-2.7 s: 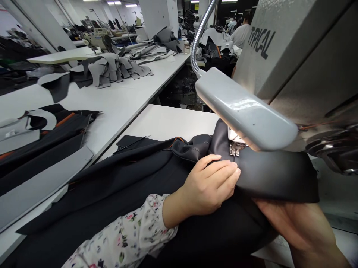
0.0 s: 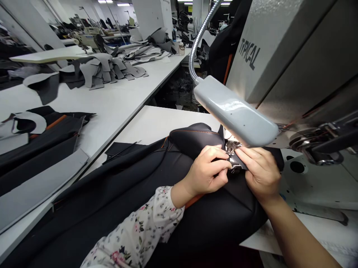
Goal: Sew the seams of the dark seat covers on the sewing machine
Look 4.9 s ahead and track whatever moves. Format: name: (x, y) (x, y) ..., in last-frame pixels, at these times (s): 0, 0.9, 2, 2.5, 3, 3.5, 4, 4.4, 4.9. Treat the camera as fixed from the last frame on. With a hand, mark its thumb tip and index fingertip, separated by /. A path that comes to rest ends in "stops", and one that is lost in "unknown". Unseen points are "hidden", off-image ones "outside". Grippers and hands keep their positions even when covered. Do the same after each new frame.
black seat cover with orange stripe: (162, 179) (160, 182) (235, 188) (217, 201) (233, 195) (224, 182) (232, 182) (234, 186) (237, 187)
blue thread snips: hidden (284, 203) hidden (286, 197) outside hidden hidden hidden hidden
left hand: (227, 169)/(232, 169) (225, 169)/(234, 164) (160, 121)/(156, 126) (186, 165)/(191, 169) (240, 195)/(230, 197) (215, 137)/(211, 139) (217, 195)/(220, 172) (215, 176)/(222, 174) (219, 174)/(230, 170)

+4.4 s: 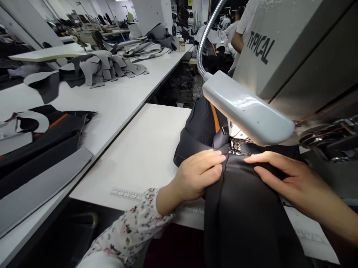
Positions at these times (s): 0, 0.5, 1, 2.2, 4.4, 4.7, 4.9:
black seat cover with orange stripe: (238, 182) (240, 184) (242, 184) (241, 182) (221, 152) (215, 155) (215, 155)
left hand: (220, 173)/(227, 172) (224, 171)/(234, 167) (225, 170)/(237, 167) (225, 167)/(238, 170) (265, 179)/(266, 172) (262, 186)/(260, 180) (262, 184)/(261, 175)
right hand: (256, 166)/(247, 163) (260, 163)/(250, 165) (260, 161)/(251, 164) (259, 157)/(250, 158) (304, 183)/(289, 156) (261, 165)/(254, 160) (253, 158)/(252, 151)

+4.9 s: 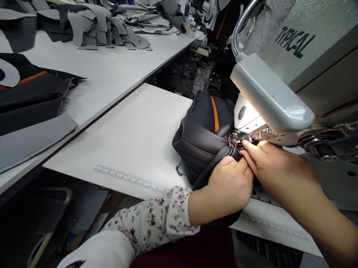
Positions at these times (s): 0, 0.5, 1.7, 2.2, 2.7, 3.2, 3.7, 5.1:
black seat cover with orange stripe: (208, 149) (209, 145) (235, 162) (218, 173) (212, 165) (223, 173) (228, 176) (236, 170)
blue thread snips: hidden hidden (327, 217) (338, 230) hidden hidden hidden hidden
left hand: (249, 178)/(249, 171) (250, 179)/(251, 169) (226, 204)/(255, 202) (202, 172)/(202, 185) (186, 132)/(175, 149) (204, 163)/(215, 155) (218, 172)/(223, 173) (220, 154)/(230, 161)
right hand: (247, 154)/(247, 149) (248, 150)/(246, 143) (314, 216)/(316, 211) (294, 202)/(292, 199) (253, 166)/(255, 148) (260, 168)/(252, 155) (249, 172)/(236, 167) (248, 147)/(241, 144)

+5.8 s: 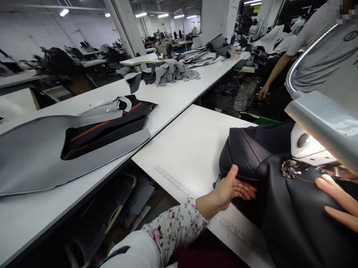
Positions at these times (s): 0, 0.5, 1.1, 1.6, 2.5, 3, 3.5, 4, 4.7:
black seat cover with orange stripe: (285, 190) (269, 188) (287, 205) (287, 200) (283, 188) (288, 193) (287, 192) (282, 190) (293, 192)
left hand: (237, 163)/(255, 194) (241, 130)/(238, 142) (268, 203)/(282, 202) (262, 186)/(280, 192) (269, 221)/(265, 222) (271, 197)/(281, 199) (263, 181)/(283, 192) (265, 172)/(282, 190) (284, 200)/(271, 197)

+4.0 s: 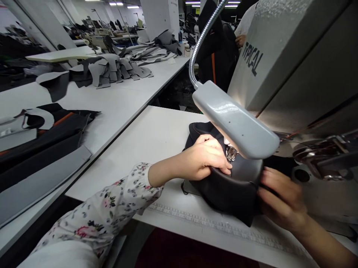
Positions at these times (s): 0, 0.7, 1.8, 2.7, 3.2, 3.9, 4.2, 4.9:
black seat cover with orange stripe: (229, 175) (238, 174) (228, 174) (225, 165) (212, 156) (212, 146) (204, 150) (199, 146)
left hand: (213, 164)/(228, 177) (229, 186)/(221, 186) (217, 176)/(228, 179) (229, 176)/(228, 175) (240, 187)/(238, 170) (227, 177)/(232, 173) (217, 170)/(229, 176) (221, 173)/(227, 175)
right hand: (258, 185)/(250, 185) (275, 200)/(261, 199) (232, 198)/(227, 181) (243, 182)/(233, 171) (245, 179)/(233, 165) unknown

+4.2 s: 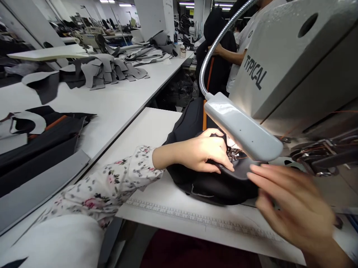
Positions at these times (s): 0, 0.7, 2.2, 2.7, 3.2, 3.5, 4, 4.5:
black seat cover with orange stripe: (207, 153) (202, 149) (212, 159) (207, 166) (212, 166) (213, 160) (210, 156) (206, 155)
left hand: (220, 171)/(232, 176) (223, 174)/(229, 176) (186, 179)/(181, 180) (283, 252)/(240, 183) (275, 250)/(237, 181) (262, 233)/(238, 178) (250, 208)/(245, 176) (247, 191)/(248, 168)
right hand: (253, 185)/(243, 173) (247, 176)/(234, 166) (216, 189)/(213, 186) unknown

